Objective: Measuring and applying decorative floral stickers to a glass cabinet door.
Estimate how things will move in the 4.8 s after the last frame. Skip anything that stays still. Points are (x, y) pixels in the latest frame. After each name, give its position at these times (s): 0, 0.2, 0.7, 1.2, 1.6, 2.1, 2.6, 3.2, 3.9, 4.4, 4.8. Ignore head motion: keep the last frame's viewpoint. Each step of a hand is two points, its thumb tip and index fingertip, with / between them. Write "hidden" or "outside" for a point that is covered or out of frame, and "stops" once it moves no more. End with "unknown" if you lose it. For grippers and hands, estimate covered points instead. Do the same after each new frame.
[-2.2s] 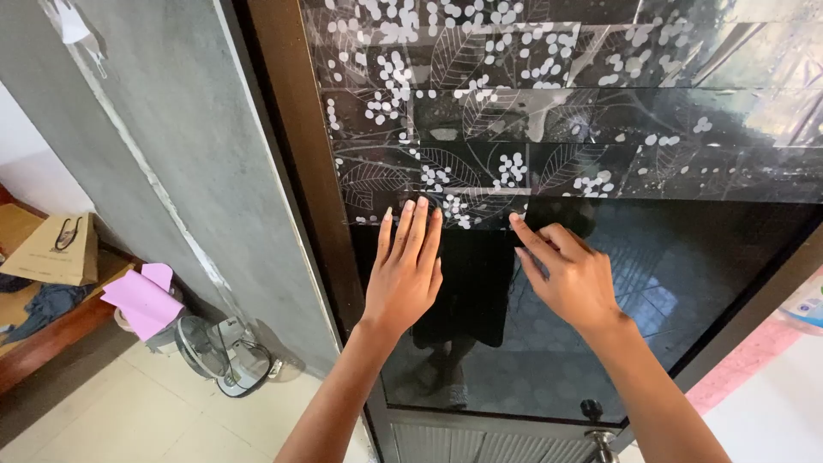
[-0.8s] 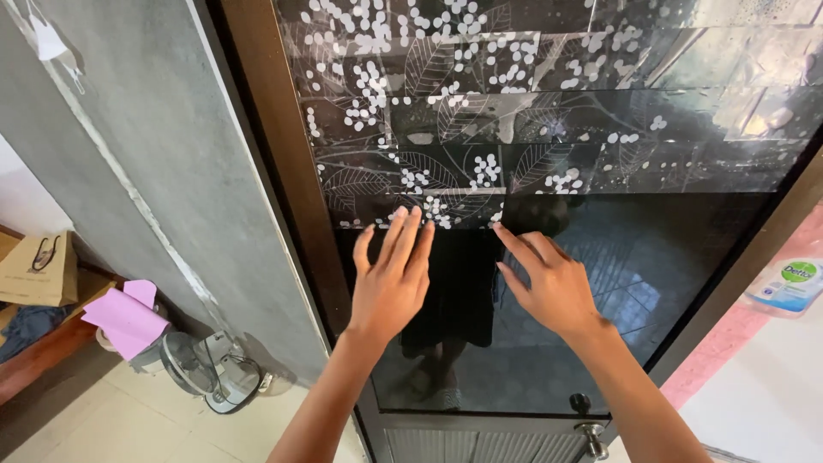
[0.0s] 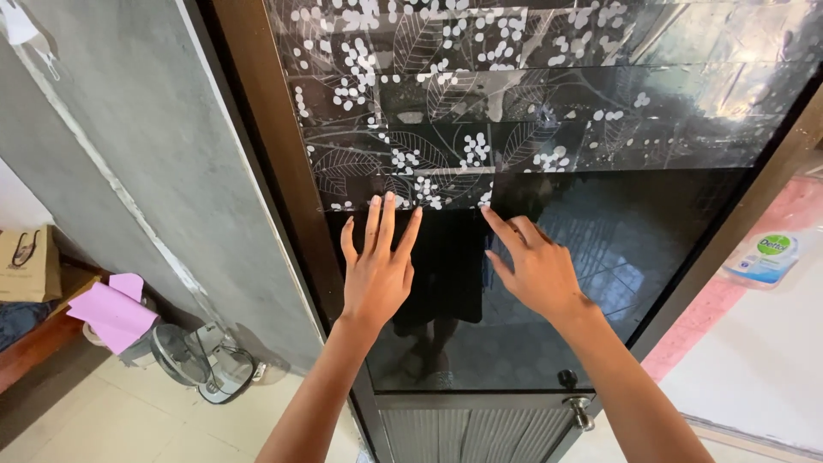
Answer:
left hand: (403, 253)/(421, 211) (407, 253)/(424, 212) (411, 278)/(419, 236) (374, 408)/(367, 374) outside outside unknown
right hand: (492, 249)/(484, 215) (491, 251)/(485, 215) (481, 289)/(475, 255) (443, 378)/(433, 373) outside outside unknown

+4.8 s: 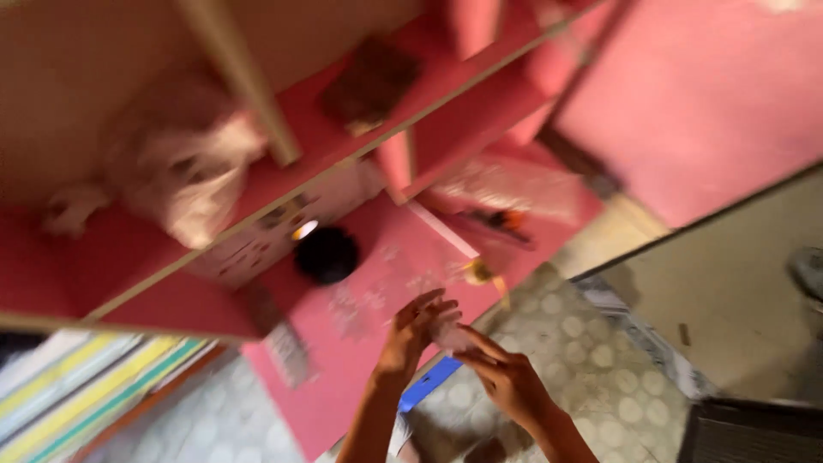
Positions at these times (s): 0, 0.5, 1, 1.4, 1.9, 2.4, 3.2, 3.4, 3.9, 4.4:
translucent floral sticker strip: (449, 333) outside outside hidden hidden hidden hidden hidden hidden hidden
left hand: (433, 310)/(443, 292) outside outside unknown
right hand: (476, 364)/(453, 356) outside outside unknown

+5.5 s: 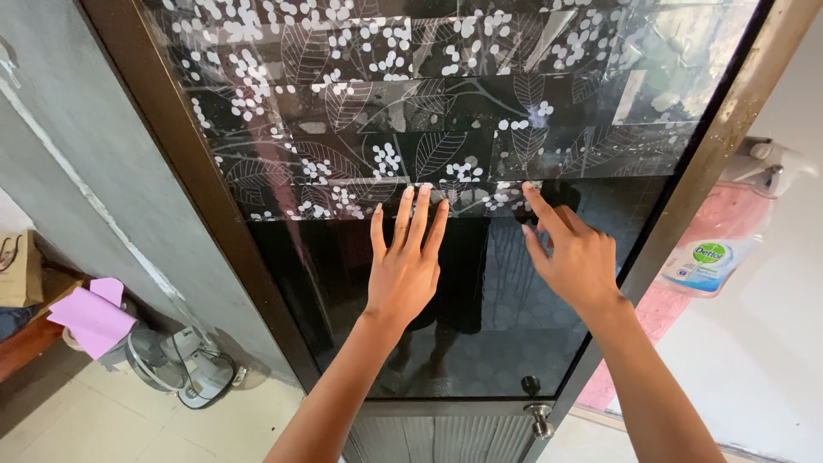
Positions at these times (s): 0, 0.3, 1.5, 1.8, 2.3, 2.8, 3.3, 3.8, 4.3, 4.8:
right hand: (530, 226)/(524, 190) (534, 225)/(525, 189) (534, 225)/(525, 186) (536, 227)/(528, 185) (522, 234)/(529, 190) (487, 227)/(474, 185) (491, 232)/(483, 187) (528, 233)/(528, 191) (533, 233)/(534, 192) (535, 233)/(538, 187)

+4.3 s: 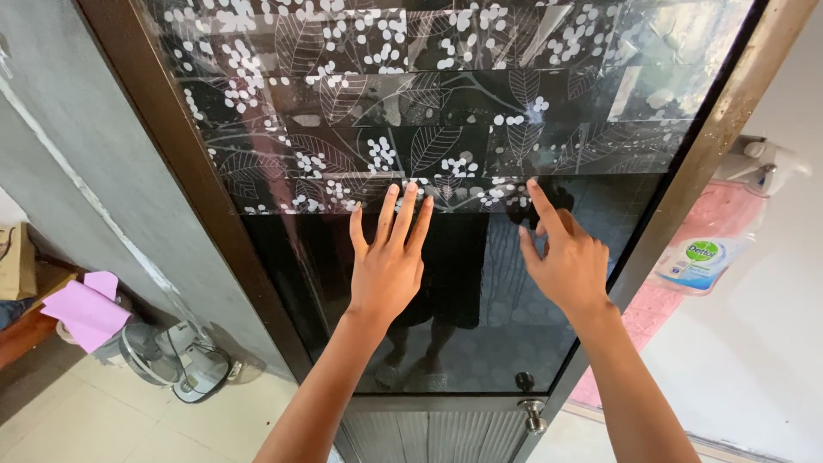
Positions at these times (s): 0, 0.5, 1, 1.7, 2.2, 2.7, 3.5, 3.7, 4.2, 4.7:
translucent floral sticker strip: (473, 194) (472, 195) (469, 195) (468, 194) (468, 194) (494, 198) stops
left hand: (410, 246)/(432, 201) (409, 247)/(432, 201) (395, 250)/(414, 206) (405, 252)/(416, 200) (411, 256)/(415, 205) (368, 326)/(368, 284) outside outside outside unknown
right hand: (528, 228)/(529, 187) (529, 228)/(533, 183) (506, 250)/(502, 209) (449, 242)/(435, 195) (519, 242)/(515, 191) (545, 356)/(551, 322) outside outside outside outside

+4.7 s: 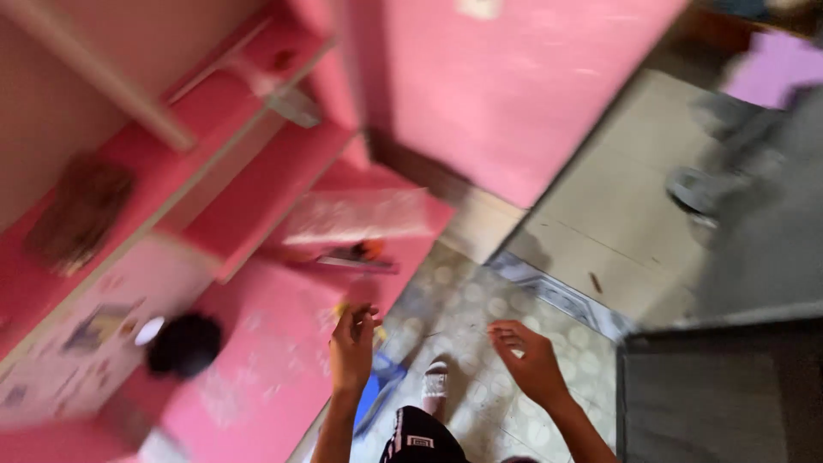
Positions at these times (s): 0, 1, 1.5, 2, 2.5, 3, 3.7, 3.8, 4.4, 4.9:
yellow tape measure: (345, 313) (354, 313) (512, 332) outside hidden hidden hidden hidden hidden hidden
left hand: (366, 316)/(372, 309) (302, 367)/(297, 354) (330, 262)/(338, 256) outside unknown
right hand: (492, 339)/(489, 331) (360, 331)/(370, 314) (508, 360)/(511, 332) outside unknown

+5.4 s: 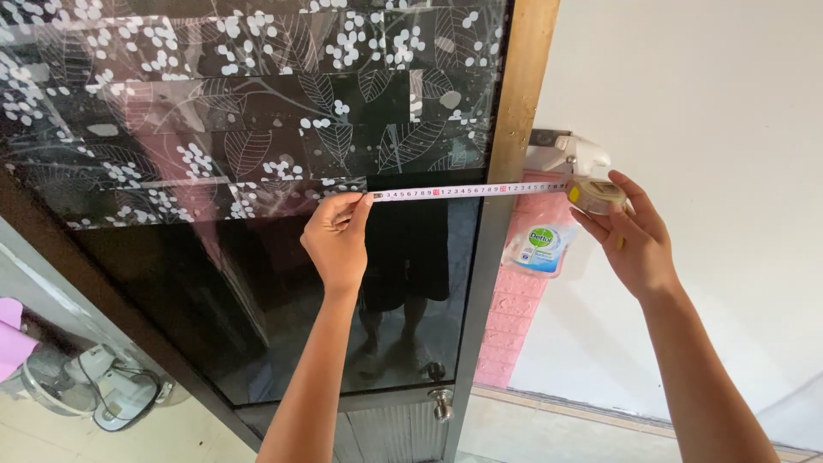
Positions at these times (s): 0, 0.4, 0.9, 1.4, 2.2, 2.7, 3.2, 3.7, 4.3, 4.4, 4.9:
yellow tape measure: (597, 197) (597, 196) (597, 194) (634, 226) outside outside outside outside outside stops
left hand: (369, 197)/(364, 196) (369, 197)/(363, 196) (369, 197)/(363, 196) (370, 233)/(366, 227) outside unknown
right hand: (617, 205)/(608, 177) (617, 204)/(608, 176) (619, 201)/(608, 175) (657, 241)/(646, 202) outside outside outside outside outside outside unknown

